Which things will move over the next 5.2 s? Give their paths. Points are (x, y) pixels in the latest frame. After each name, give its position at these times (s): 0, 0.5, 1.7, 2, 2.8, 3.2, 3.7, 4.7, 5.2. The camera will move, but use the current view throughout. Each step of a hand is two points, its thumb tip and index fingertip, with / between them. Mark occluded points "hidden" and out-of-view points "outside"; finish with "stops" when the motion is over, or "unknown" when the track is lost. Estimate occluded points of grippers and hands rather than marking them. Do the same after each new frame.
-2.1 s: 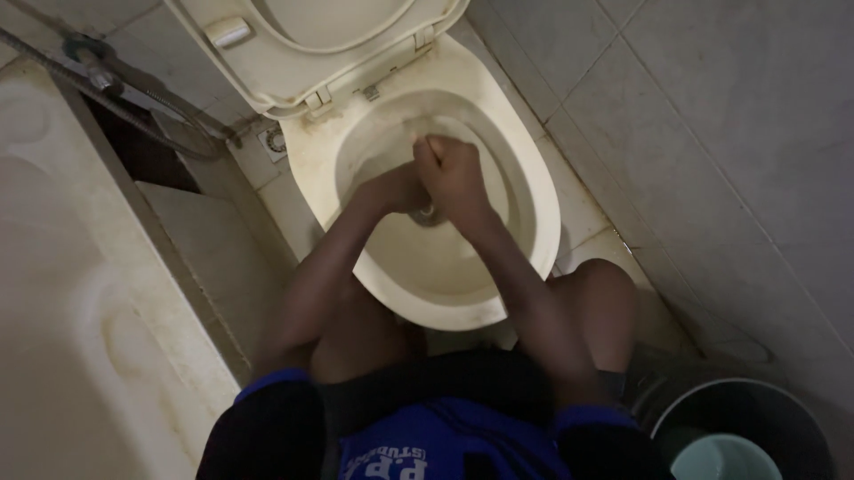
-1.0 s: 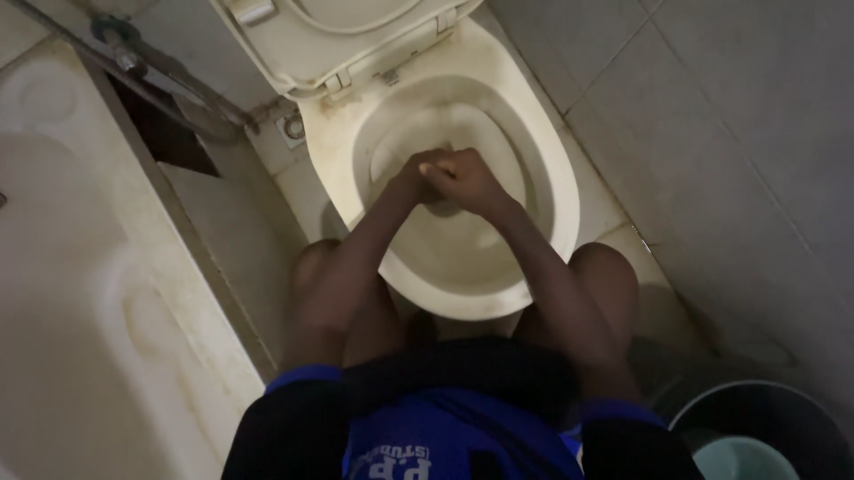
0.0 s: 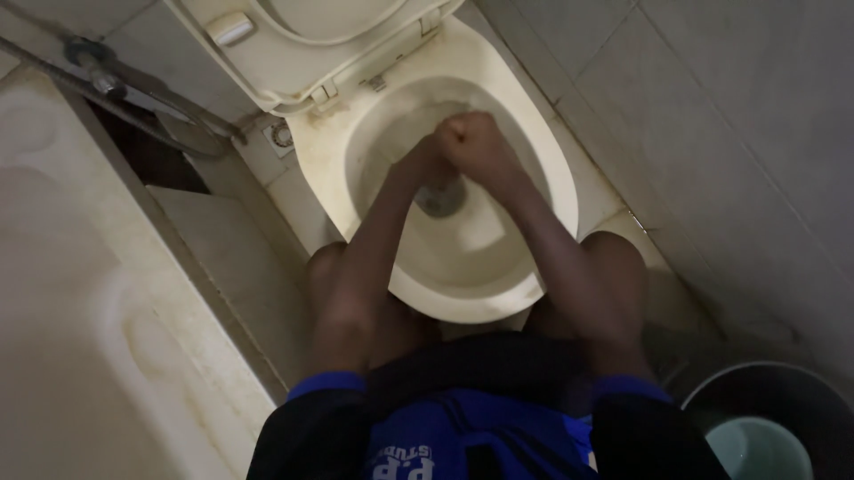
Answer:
toilet brush with orange grip: (446, 163) (437, 170) (461, 186) (497, 209) (504, 216) (495, 254) (517, 219) (477, 210) hidden
left hand: (446, 175)/(451, 165) (447, 175)/(452, 159) (455, 192)/(456, 189) (495, 207)/(501, 206) (482, 222)/(501, 212) (493, 255)/(514, 244) (525, 213)/(528, 209) (499, 206)/(499, 204) (484, 228)/(490, 214)
right hand: (445, 133)/(460, 150) (412, 140)/(433, 149) (452, 130)/(467, 157) (454, 99)/(493, 153) (475, 133)/(513, 185) (454, 176)/(506, 219) (491, 75)/(527, 141) (472, 114)/(501, 146) (410, 196)/(439, 230)

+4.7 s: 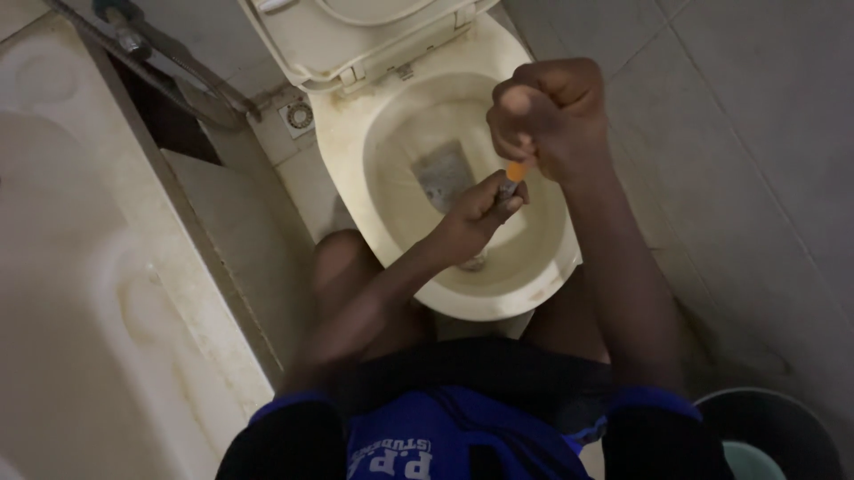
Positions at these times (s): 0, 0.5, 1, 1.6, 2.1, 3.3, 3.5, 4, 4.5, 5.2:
toilet brush with orange grip: (502, 200) hidden hidden (474, 203) (460, 218) (463, 213) (469, 200) (469, 186) (459, 182) (466, 193)
left hand: (521, 202)/(520, 200) (501, 224)/(508, 211) (496, 212)/(498, 217) (509, 211)/(493, 213) (488, 191)/(489, 181) (480, 184)/(505, 178) (492, 179)/(503, 163) (496, 185)/(499, 166) (468, 183)/(470, 166) (485, 202)/(487, 194)
right hand: (517, 97)/(537, 136) (445, 172)/(467, 211) (455, 210)/(475, 249) (462, 136)/(497, 162) (428, 118)/(446, 157) (410, 118)/(432, 154) (427, 114)/(450, 150) (462, 120)/(477, 154) (455, 127)/(464, 158) (501, 114)/(504, 148)

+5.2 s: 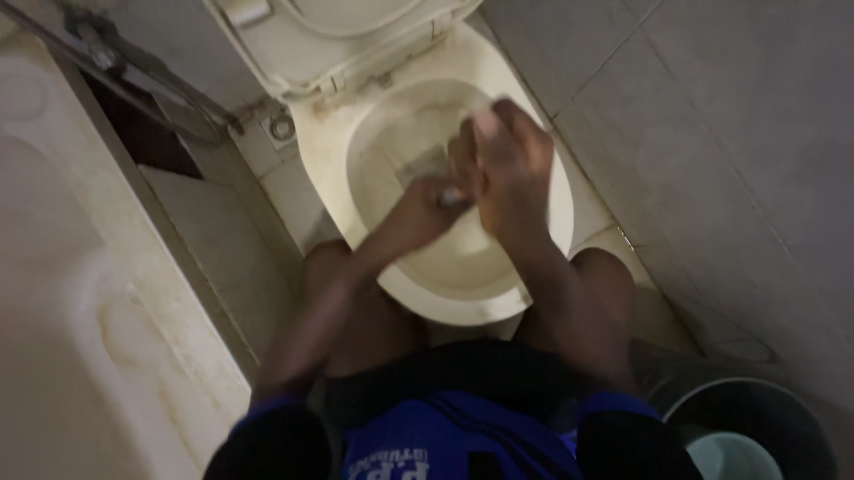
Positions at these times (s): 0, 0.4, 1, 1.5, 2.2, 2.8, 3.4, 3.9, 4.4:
toilet brush with orange grip: (451, 196) (454, 210) (468, 215) (468, 213) (474, 191) (489, 222) (499, 194) (522, 175) (522, 246)
left hand: (470, 202)/(471, 194) (470, 214)/(479, 213) (491, 217)/(501, 208) (486, 217)/(497, 210) (489, 198)/(487, 198) (508, 224)/(510, 213) (520, 166)/(521, 142) (538, 172)/(539, 174) (541, 207)/(534, 207)
right hand: (487, 118)/(491, 152) (486, 158)/(494, 185) (540, 162)/(538, 192) (525, 185)/(532, 205) (567, 135)/(563, 171) (470, 142)/(489, 180) (461, 105)/(482, 131) (538, 110)/(553, 148) (538, 275)/(535, 282)

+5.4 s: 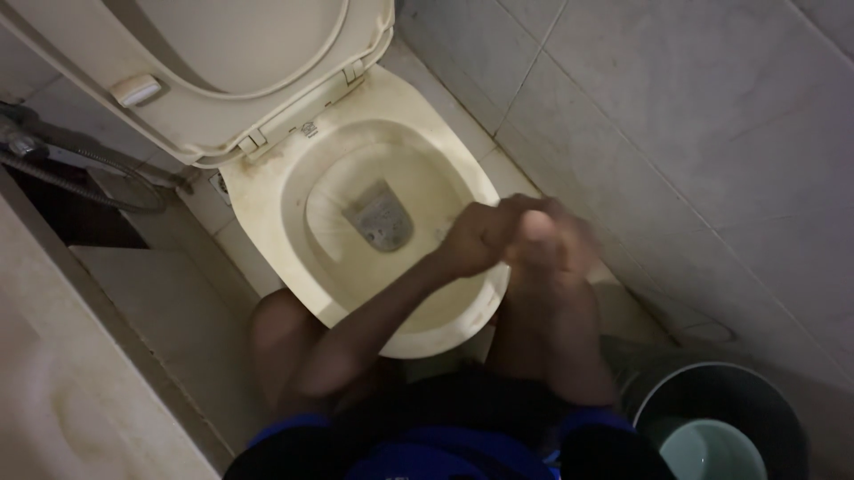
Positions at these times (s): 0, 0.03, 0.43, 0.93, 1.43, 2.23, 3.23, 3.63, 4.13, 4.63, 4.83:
toilet brush with orange grip: (491, 235) (491, 236) (492, 222) (499, 225) (486, 218) hidden (466, 207) (455, 211) (451, 205) (434, 204) (425, 187)
left hand: (523, 231)/(527, 214) (518, 228)/(522, 209) (537, 225)/(535, 213) (526, 236)/(529, 229) (518, 233)/(506, 226) (502, 213)/(495, 202) (491, 205)/(489, 197) (483, 197)/(478, 188) (466, 188)/(468, 182) (444, 193)/(444, 188) (441, 184)/(455, 161)
right hand: (522, 229)/(502, 244) (513, 227)/(496, 244) (512, 214)/(503, 233) (550, 233)/(512, 229) (496, 221)/(463, 241) (483, 190)/(478, 223) (499, 172)/(502, 212) (469, 168)/(481, 205) (451, 174)/(472, 207) (422, 167)/(450, 201) (463, 157)/(476, 194)

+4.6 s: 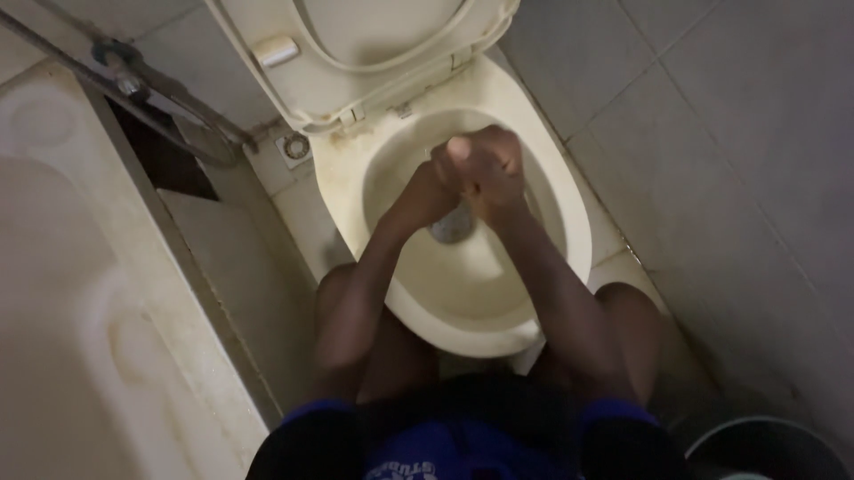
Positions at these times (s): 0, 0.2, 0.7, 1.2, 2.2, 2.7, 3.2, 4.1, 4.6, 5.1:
toilet brush with orange grip: (456, 191) (455, 172) (459, 177) (454, 218) (480, 214) (487, 217) (484, 226) (474, 230) (461, 221) (615, 274)
left hand: (463, 182)/(464, 178) (466, 173)/(483, 151) (463, 179)/(464, 175) (485, 226)/(482, 218) (508, 218)/(492, 226) (515, 221)/(498, 228) (501, 262)/(470, 245) (494, 224)/(485, 225) (472, 218)/(466, 209) (583, 248)/(558, 240)
right hand: (460, 152)/(479, 190) (506, 146)/(509, 185) (537, 136)/(529, 188) (460, 133)/(464, 158) (466, 98)/(485, 125) (482, 115)/(499, 152) (504, 186)/(507, 205) (450, 208)/(474, 230) (430, 187)/(448, 207) (680, 247)/(737, 291)

